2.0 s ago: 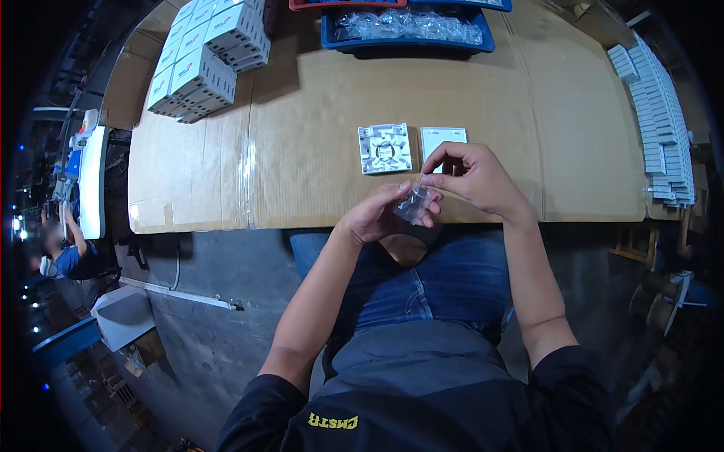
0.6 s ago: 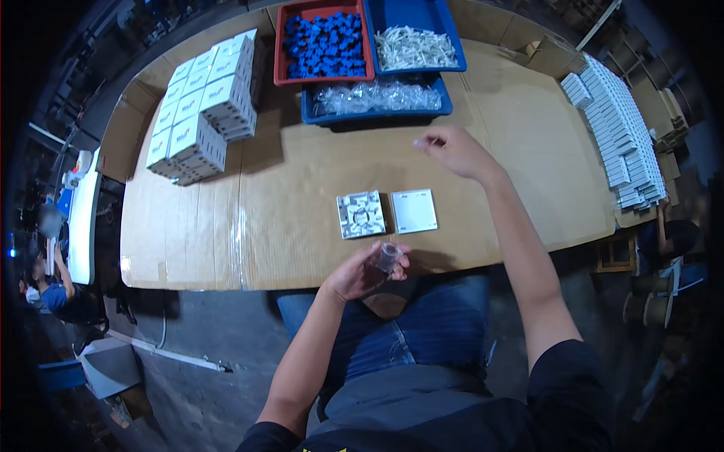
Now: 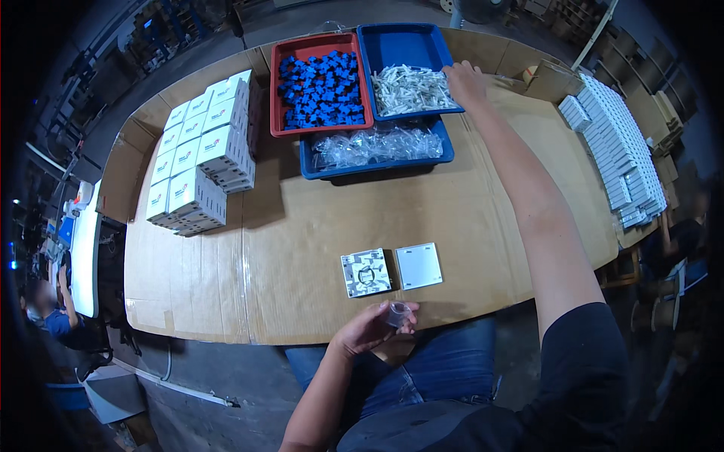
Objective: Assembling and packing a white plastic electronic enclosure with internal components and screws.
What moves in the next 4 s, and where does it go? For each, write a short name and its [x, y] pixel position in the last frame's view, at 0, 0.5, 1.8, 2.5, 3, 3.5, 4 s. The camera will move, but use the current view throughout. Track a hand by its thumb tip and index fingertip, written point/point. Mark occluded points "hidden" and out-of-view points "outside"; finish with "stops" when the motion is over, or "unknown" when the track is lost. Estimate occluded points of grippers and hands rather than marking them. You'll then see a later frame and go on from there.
right hand: [450, 77]/[444, 72] [446, 76]/[445, 73] [406, 300]/[401, 297] [395, 309]/[389, 310] [391, 307]/[383, 304] [389, 304]/[382, 300] [406, 226]/[403, 229]

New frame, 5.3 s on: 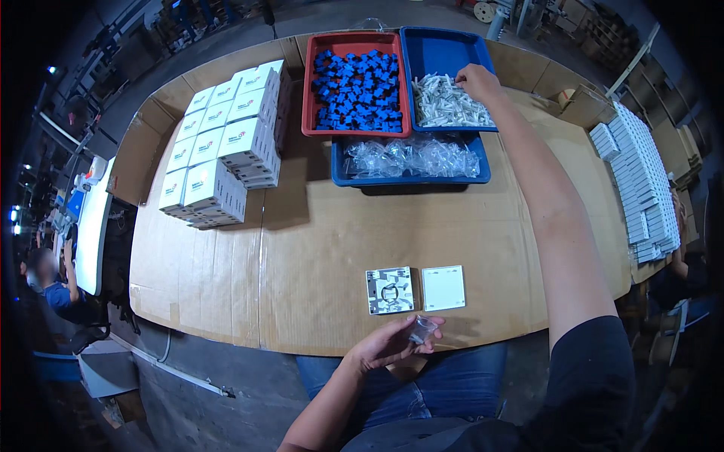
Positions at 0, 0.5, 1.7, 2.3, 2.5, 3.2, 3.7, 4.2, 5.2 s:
small clear plastic bag: [423, 331] [424, 329] [414, 322] [415, 325] [413, 327] stops
small metal screw: hidden hidden [435, 300] [417, 317] [411, 319] hidden hidden hidden hidden
left hand: [413, 314]/[441, 321] [413, 313]/[442, 322] [402, 308]/[432, 311] [401, 312]/[426, 310] [401, 310]/[425, 308] [401, 311]/[422, 318] [403, 313]/[428, 314] stops
right hand: [460, 85]/[458, 83] [472, 81]/[473, 76] [440, 303]/[440, 298] [425, 316]/[422, 310] [420, 319]/[416, 314] [416, 322]/[413, 318] [424, 333]/[418, 326] [424, 329]/[424, 322] [415, 337]/[412, 331]

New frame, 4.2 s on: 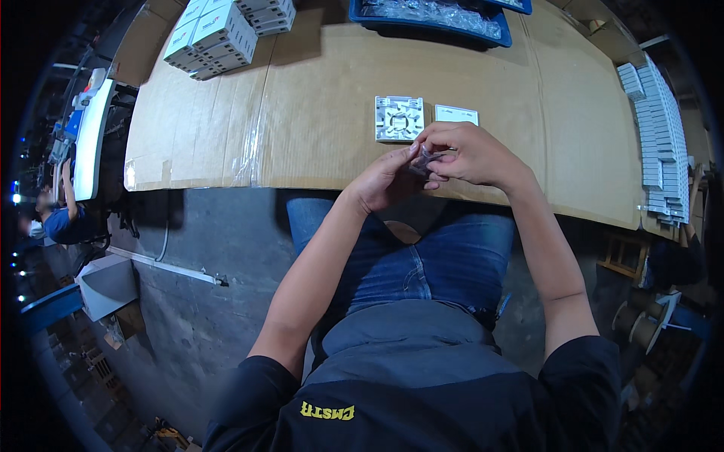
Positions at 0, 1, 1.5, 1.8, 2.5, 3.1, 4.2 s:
small white wall plug: hidden hidden hidden hidden hidden outside [523, 22]
left hand: [413, 141]/[441, 150] [413, 142]/[437, 150] [415, 142]/[438, 151] [411, 135]/[438, 145] [418, 144]/[448, 156] [423, 147]/[451, 165] [418, 146]/[446, 159]
right hand: [434, 166]/[435, 159] [424, 171]/[420, 167] [428, 165]/[424, 165] [434, 145]/[430, 145] outside outside [539, 23]/[526, 8]

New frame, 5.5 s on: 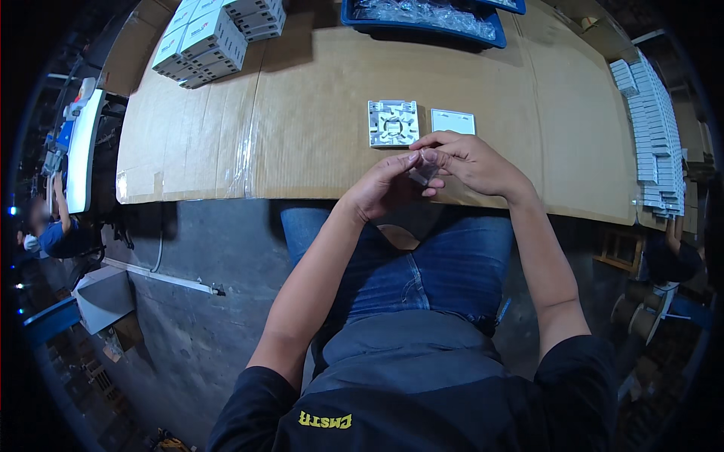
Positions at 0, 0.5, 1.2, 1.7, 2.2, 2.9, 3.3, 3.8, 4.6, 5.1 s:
small clear plastic bag: [424, 169] [421, 170] [420, 171] [424, 172] [424, 171] [420, 172] [423, 168] [425, 170] [431, 163] [445, 168]
thin clear splice sleeve: hidden hidden hidden hidden outside [525, 55] [442, 145] [426, 161] hidden hidden
left hand: [415, 152]/[435, 160] [411, 150]/[429, 160] [411, 150]/[441, 164] [415, 151]/[443, 166] [414, 152]/[442, 165] [406, 152]/[434, 162] [409, 147]/[438, 158] [412, 148]/[437, 160] [430, 167]/[446, 174] [439, 163]/[432, 153]
right hand: [428, 154]/[420, 168] [424, 161]/[416, 167] [483, 35]/[483, 37] outside outside [556, 71]/[553, 65] [459, 140]/[458, 135] [435, 158]/[432, 155] [443, 165]/[435, 163] [454, 160]/[461, 137]

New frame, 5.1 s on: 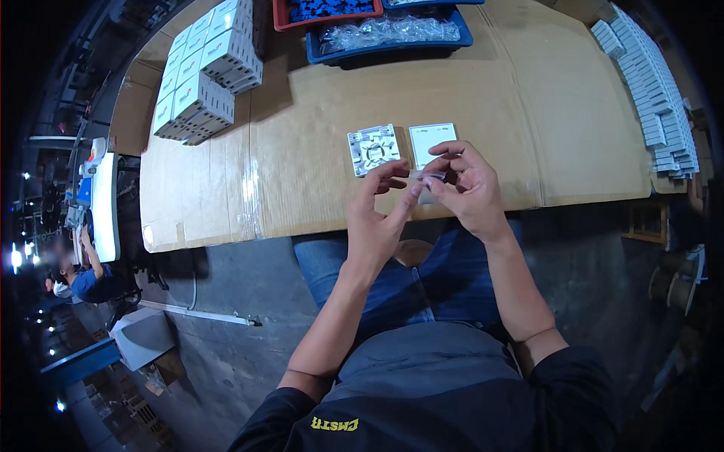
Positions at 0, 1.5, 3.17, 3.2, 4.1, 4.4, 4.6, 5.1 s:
small clear plastic bag: [424, 186] [412, 192] [401, 177] [400, 179] [405, 180] [401, 182] [406, 180] [407, 181]
left hand: [416, 183]/[410, 173] [406, 187]/[402, 183] [389, 188]/[387, 178] [388, 188]/[386, 177] [392, 187]/[387, 180] [391, 190]/[382, 176] [395, 191]/[388, 175] [397, 191]/[392, 179]
right hand: [431, 177]/[435, 152] [418, 184]/[414, 178] [418, 190]/[413, 177] [418, 191]/[413, 177] [410, 195]/[406, 166] [410, 196]/[406, 165] [408, 197]/[404, 165] [411, 189]/[407, 168]

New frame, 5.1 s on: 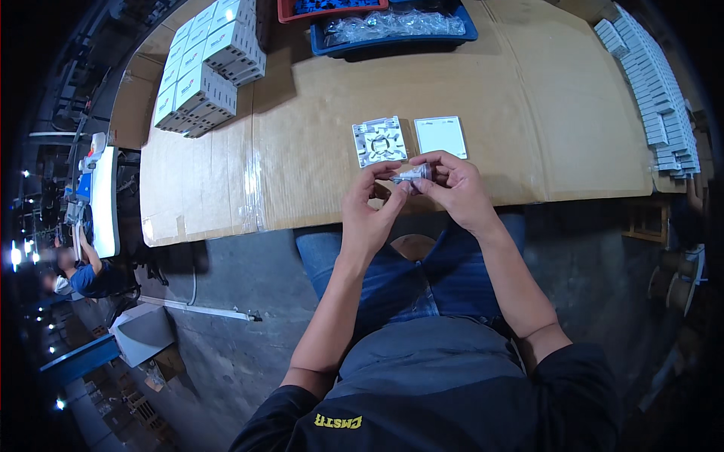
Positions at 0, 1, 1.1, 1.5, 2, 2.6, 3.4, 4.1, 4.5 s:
small clear plastic bag: [413, 174] [415, 177] [415, 177] [411, 169] [398, 181] [407, 168] [404, 175] [381, 138] [378, 145]
left hand: [403, 183]/[398, 171] [402, 185]/[398, 170] [401, 184]/[398, 170] [407, 188]/[397, 166] [385, 180]/[384, 169] [392, 180]/[392, 161] [400, 186]/[400, 168] [370, 148]/[367, 139] [367, 151]/[361, 143]
right hand: [417, 182]/[412, 160] [427, 173]/[417, 161] [427, 174]/[417, 161] [429, 167]/[424, 153] [412, 186]/[406, 166] [426, 171]/[422, 155] [419, 173]/[413, 166] [395, 138]/[394, 132] [391, 143]/[395, 139]

